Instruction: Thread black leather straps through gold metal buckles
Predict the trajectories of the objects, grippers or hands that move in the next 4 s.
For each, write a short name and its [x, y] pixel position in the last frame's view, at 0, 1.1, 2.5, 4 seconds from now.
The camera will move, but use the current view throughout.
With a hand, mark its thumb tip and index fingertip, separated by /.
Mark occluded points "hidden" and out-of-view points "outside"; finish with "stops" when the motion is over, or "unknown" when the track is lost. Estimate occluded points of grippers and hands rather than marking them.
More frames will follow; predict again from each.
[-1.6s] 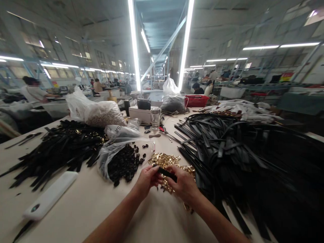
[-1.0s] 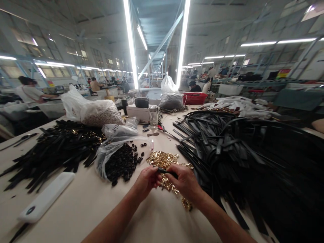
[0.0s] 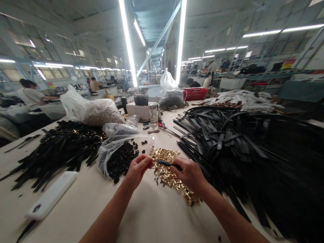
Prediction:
black leather strap: [169, 165] [169, 172] [170, 167] [172, 169]
left hand: [153, 162]/[154, 165] [163, 167]/[162, 174] [143, 153]/[145, 153] [166, 165]/[165, 164]
right hand: [172, 167]/[174, 169] [166, 170]/[168, 173] [180, 168]/[176, 171] [170, 169]/[173, 172]

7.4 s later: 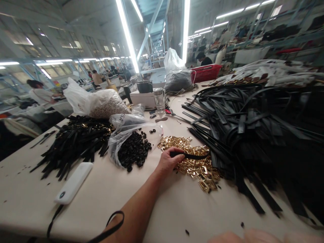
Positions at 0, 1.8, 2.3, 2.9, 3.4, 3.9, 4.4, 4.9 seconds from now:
black leather strap: [188, 155] [189, 156] [189, 156] [177, 154] [177, 155] [176, 153] stops
left hand: [185, 156]/[183, 153] [185, 157]/[184, 154] [186, 156]/[184, 154] [187, 157]/[184, 155] [186, 159]/[184, 155] [186, 157]/[183, 154] [182, 155]/[178, 149] [184, 155]/[178, 148]

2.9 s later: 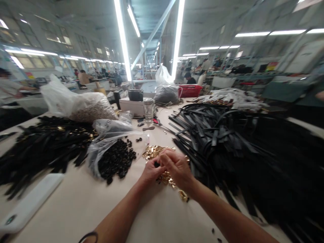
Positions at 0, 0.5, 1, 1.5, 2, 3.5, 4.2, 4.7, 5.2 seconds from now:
left hand: [166, 166]/[164, 164] [166, 169]/[164, 165] [166, 167]/[163, 164] [162, 165]/[159, 159] stops
right hand: [158, 156]/[157, 165] [158, 172]/[158, 160] [158, 172]/[160, 160] [161, 169]/[162, 159] [161, 169]/[162, 161] stops

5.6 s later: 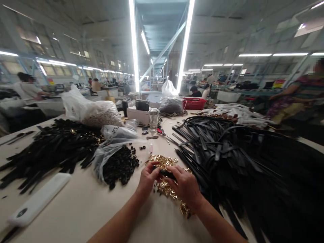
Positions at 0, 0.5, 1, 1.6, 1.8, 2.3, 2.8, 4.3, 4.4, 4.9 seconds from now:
black leather strap: [168, 174] [166, 174] [168, 175] [166, 186] [168, 181] [164, 178] [163, 178] [169, 173] [168, 174] [168, 178]
small black keeper loop: hidden hidden hidden [138, 163] [149, 164] [156, 175] [156, 175] hidden hidden hidden
left hand: [161, 167]/[160, 164] [164, 168]/[162, 163] [163, 169]/[162, 162] [138, 166]/[141, 165] [148, 165]/[150, 164] [156, 172]/[156, 171] [154, 171]/[154, 171] [161, 174]/[158, 177] [160, 173]/[158, 176] [158, 171]/[156, 173]
right hand: [166, 177]/[166, 168] [166, 176]/[165, 171] [167, 176]/[167, 173] [166, 186]/[166, 189] [167, 181]/[165, 183] [168, 178]/[165, 179] [167, 178]/[165, 180] [170, 176]/[166, 172] [170, 176]/[166, 173] [168, 179]/[163, 177]

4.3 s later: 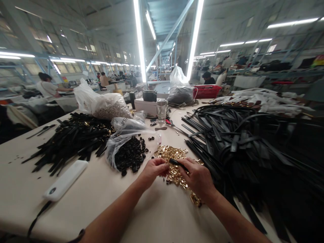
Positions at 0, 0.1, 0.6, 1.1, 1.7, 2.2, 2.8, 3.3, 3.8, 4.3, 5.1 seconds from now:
black leather strap: [179, 164] [178, 165] [178, 169] [177, 170] [178, 171] [176, 174] [175, 165] [179, 169] [177, 172] [175, 172] [171, 172]
gold metal buckle: [167, 164] [167, 163] [166, 164] [165, 164] [165, 160] [163, 160] [167, 161] [168, 164] [170, 168] [171, 171] [174, 173]
left hand: [170, 164]/[168, 167] [170, 163]/[167, 166] [167, 161]/[165, 163] [167, 162]/[166, 161] [165, 159]/[165, 158] [164, 160]/[164, 160] [165, 162]/[165, 161] [167, 165]/[167, 160] [170, 168]/[169, 165] [168, 170]/[168, 165] [174, 176]/[172, 174]
right hand: [180, 166]/[176, 162] [180, 167]/[175, 164] [178, 169]/[173, 168] [176, 170]/[171, 169] [174, 172]/[171, 173] [173, 176]/[170, 177] [174, 167]/[173, 168] [177, 171]/[173, 168] [174, 173]/[170, 170] [172, 174]/[173, 182] [171, 175]/[178, 187]

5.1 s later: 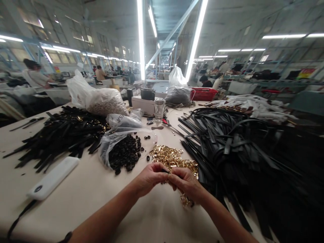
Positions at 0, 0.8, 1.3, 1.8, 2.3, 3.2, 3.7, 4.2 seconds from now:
black leather strap: [166, 171] [173, 173] [169, 172] [169, 173] [170, 169] [162, 166] [170, 167] [168, 176]
gold metal buckle: [170, 173] [165, 169] [167, 172] [168, 173] [170, 170] [166, 173] [169, 172] [167, 179]
left hand: [170, 176]/[167, 174] [165, 168]/[166, 167] [168, 173]/[163, 173] [168, 172]/[163, 172] [167, 170]/[166, 168] [167, 171]/[164, 170] [163, 167]/[167, 170] [166, 178]/[166, 174]
right hand: [167, 175]/[173, 187] [169, 174]/[169, 180] [167, 175]/[167, 182] [168, 175]/[169, 182] [170, 172]/[170, 180] [167, 174]/[166, 183] unknown

